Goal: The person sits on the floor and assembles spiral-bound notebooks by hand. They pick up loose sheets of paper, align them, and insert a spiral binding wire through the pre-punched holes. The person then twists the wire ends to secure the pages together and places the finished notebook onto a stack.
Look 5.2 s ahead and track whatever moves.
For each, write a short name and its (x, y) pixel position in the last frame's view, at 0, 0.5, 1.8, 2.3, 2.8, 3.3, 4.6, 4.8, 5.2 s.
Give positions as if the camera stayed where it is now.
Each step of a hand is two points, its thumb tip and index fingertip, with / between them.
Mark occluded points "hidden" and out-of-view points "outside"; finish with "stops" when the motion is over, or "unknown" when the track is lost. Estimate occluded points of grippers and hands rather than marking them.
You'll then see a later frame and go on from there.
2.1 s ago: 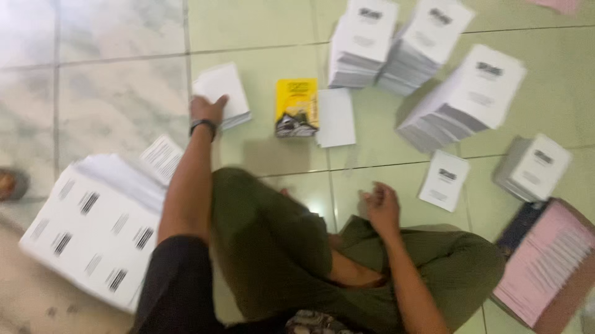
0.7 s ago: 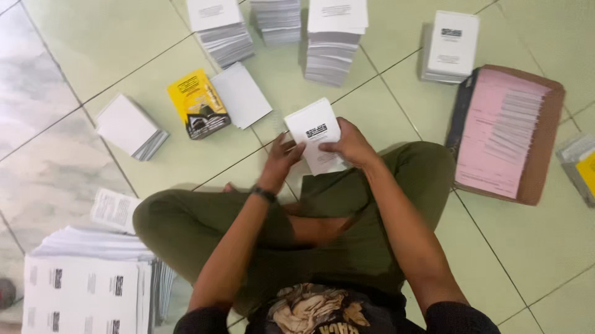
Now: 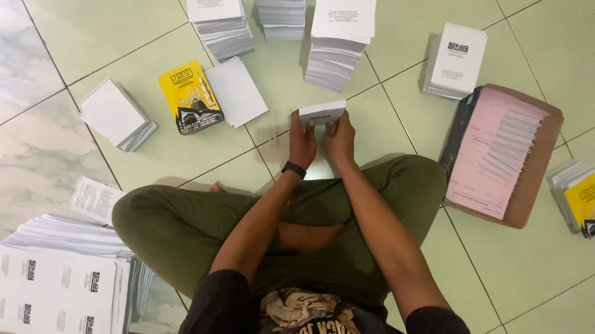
small notebook of white punched pages: (322, 113) (297, 112) (102, 102) (97, 107) (117, 100) (114, 100) (173, 117) (236, 119) (332, 113)
yellow printed front cover: (190, 96) (190, 96) (180, 60) (150, 90) (153, 92) (148, 92) hidden hidden hidden
blank white back cover: (237, 91) (237, 91) (237, 91) (237, 91) (237, 91) (237, 97) (206, 107) (259, 111) (339, 113)
left hand: (308, 121)/(305, 107) (293, 122)/(278, 107) (110, 104)/(89, 109) (112, 101)/(121, 102) (127, 100)/(121, 92) (121, 100)/(102, 92) (149, 103)/(160, 97) (238, 121)/(218, 105) (315, 119)/(311, 102)
right hand: (333, 123)/(336, 110) (308, 130)/(307, 118) (196, 76)/(199, 85) (165, 99)/(176, 99) (160, 93)/(174, 105) (235, 107)/(248, 98) (211, 116)/(224, 105) (254, 126)/(261, 111) (345, 124)/(349, 108)

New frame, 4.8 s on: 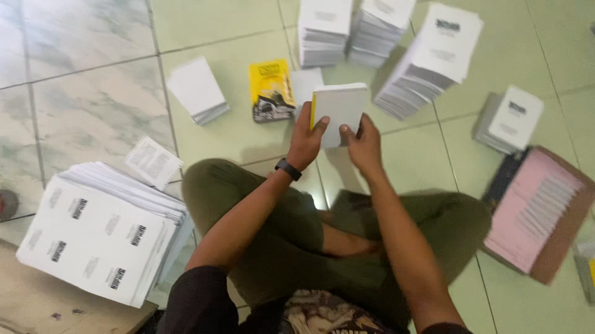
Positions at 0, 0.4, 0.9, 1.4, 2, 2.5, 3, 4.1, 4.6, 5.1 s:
small notebook of white punched pages: (338, 113) (405, 132) (405, 134) (308, 95) (328, 141) (333, 147) (336, 154) (338, 162) (338, 166) (338, 167)
blank white back cover: (339, 115) (409, 137) (411, 137) (315, 97) (330, 140) (334, 147) (337, 153) (338, 161) (338, 166) (339, 166)
clear spiral binding coil: hidden (352, 134) (352, 134) (350, 134) (360, 120) (351, 123) (352, 130) (357, 139) (363, 149) (364, 152)
left hand: (329, 117)/(311, 100) (385, 135)/(387, 119) (388, 138)/(391, 127) (305, 100)/(284, 82) (329, 140)/(319, 114) (335, 146)/(328, 119) (335, 153)/(340, 134) (333, 157)/(342, 141) (334, 164)/(346, 145) (337, 165)/(347, 145)
right hand: (342, 125)/(350, 114) (409, 146)/(415, 133) (403, 144)/(406, 142) (339, 143)/(359, 132) (361, 126)/(361, 114) (352, 131)/(353, 120) (354, 138)/(355, 127) (356, 151)/(363, 145) (349, 137)/(349, 135) (352, 136)/(352, 135)

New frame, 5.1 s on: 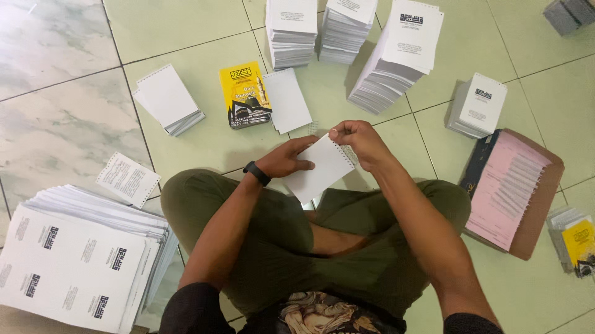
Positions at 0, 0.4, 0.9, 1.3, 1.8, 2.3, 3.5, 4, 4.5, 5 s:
small notebook of white punched pages: (319, 167) (318, 166) (314, 164) (311, 167) (310, 161) (310, 157) (308, 150) (310, 151) (311, 156) (313, 157)
blank white back cover: (319, 167) (318, 166) (314, 164) (311, 167) (310, 161) (310, 157) (308, 150) (310, 151) (311, 156) (313, 157)
clear spiral binding coil: (343, 150) (339, 143) (334, 134) (335, 136) (335, 134) (332, 131) (326, 120) (329, 124) (328, 130) (330, 129)
left hand: (318, 165)/(325, 145) (313, 164)/(324, 143) (313, 162)/(324, 138) (315, 165)/(325, 141) (312, 161)/(320, 136) (310, 159)/(318, 133) (304, 148)/(312, 123) (306, 151)/(315, 124) (309, 156)/(318, 131) (310, 156)/(321, 133)
right hand: (329, 135)/(330, 135) (329, 136)/(329, 137) (328, 133)/(334, 136) (329, 134)/(335, 136) (330, 137)/(337, 139) (335, 140)/(340, 144) (335, 131)/(344, 133) (336, 140)/(347, 139) (330, 139)/(336, 135) (327, 134)/(335, 124)

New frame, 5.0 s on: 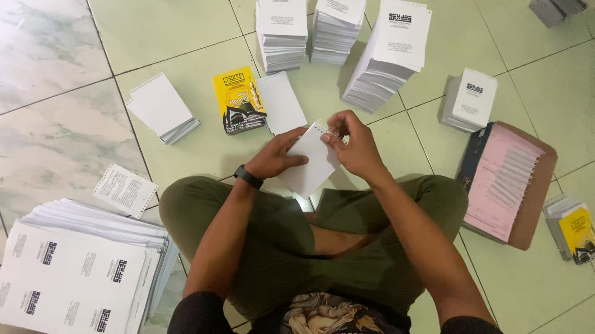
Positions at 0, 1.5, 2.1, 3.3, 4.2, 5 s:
small notebook of white punched pages: (311, 160) (307, 161) (303, 158) (162, 103) (156, 102) (156, 102)
blank white back cover: (311, 160) (307, 161) (303, 158) (161, 103) hidden hidden
thick stack of printed punched pages: (471, 99) (471, 99) (471, 99) (471, 99) (471, 99) (407, 133)
left hand: (308, 159)/(317, 136) (304, 160)/(311, 137) (295, 156)/(304, 135) (155, 111)/(131, 108) (375, 31)/(368, 24) (414, 133)/(383, 130)
right hand: (323, 136)/(331, 126) (316, 139)/(319, 130) (321, 141)/(329, 142) (430, 87)/(434, 82) (468, 49)/(452, 57) (411, 121)/(419, 115)

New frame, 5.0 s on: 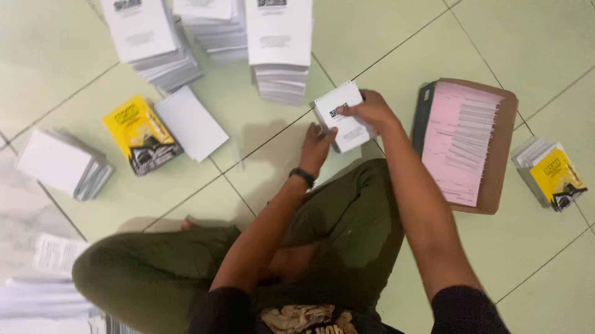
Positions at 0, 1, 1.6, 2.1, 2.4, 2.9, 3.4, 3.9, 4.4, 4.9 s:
thick stack of printed punched pages: (344, 117) (273, 133) (277, 137) (277, 141) (275, 140) (276, 139) (279, 138) (283, 144) (281, 146) (287, 150)
cardboard box with pink paper and coils: (465, 145) (465, 145) (465, 145) (465, 145) (460, 146) (440, 93) (428, 95) stops
left hand: (337, 127)/(312, 124) (266, 158)/(224, 118) (271, 162)/(237, 126) (272, 164)/(254, 132) (271, 163)/(250, 131) (270, 162)/(246, 128) (270, 159)/(245, 128) (274, 169)/(250, 136) (279, 174)/(249, 142) (279, 148)/(260, 133)
right hand: (331, 113)/(345, 99) (270, 158)/(286, 110) (273, 163)/(288, 126) (284, 173)/(307, 123) (413, 169)/(427, 155) (396, 108)/(396, 113) (264, 168)/(287, 126) (279, 171)/(299, 134) (279, 175)/(296, 141) (259, 167)/(275, 159)

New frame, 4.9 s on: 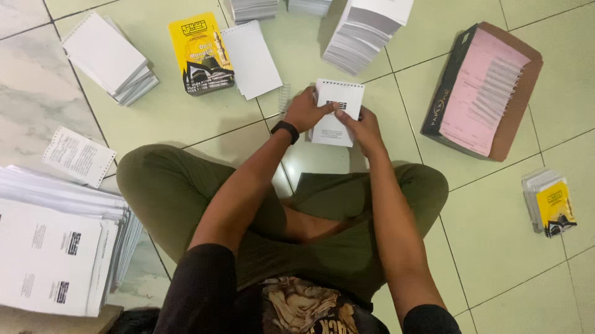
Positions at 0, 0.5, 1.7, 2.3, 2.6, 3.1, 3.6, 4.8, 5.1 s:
left hand: (340, 103)/(318, 88) (336, 123)/(338, 102) (337, 115)/(325, 104) (339, 110)/(326, 104) (339, 112)/(329, 104) (343, 109)/(337, 98) (339, 124)/(342, 107) (329, 120)/(332, 106) (330, 118)/(334, 104)
right hand: (328, 110)/(338, 111) (336, 102)/(352, 107) (368, 106)/(359, 123) (365, 107)/(353, 121) (363, 108)/(350, 119) (360, 113)/(349, 114) (366, 114)/(355, 123) (362, 129)/(354, 135) (365, 122)/(360, 114)

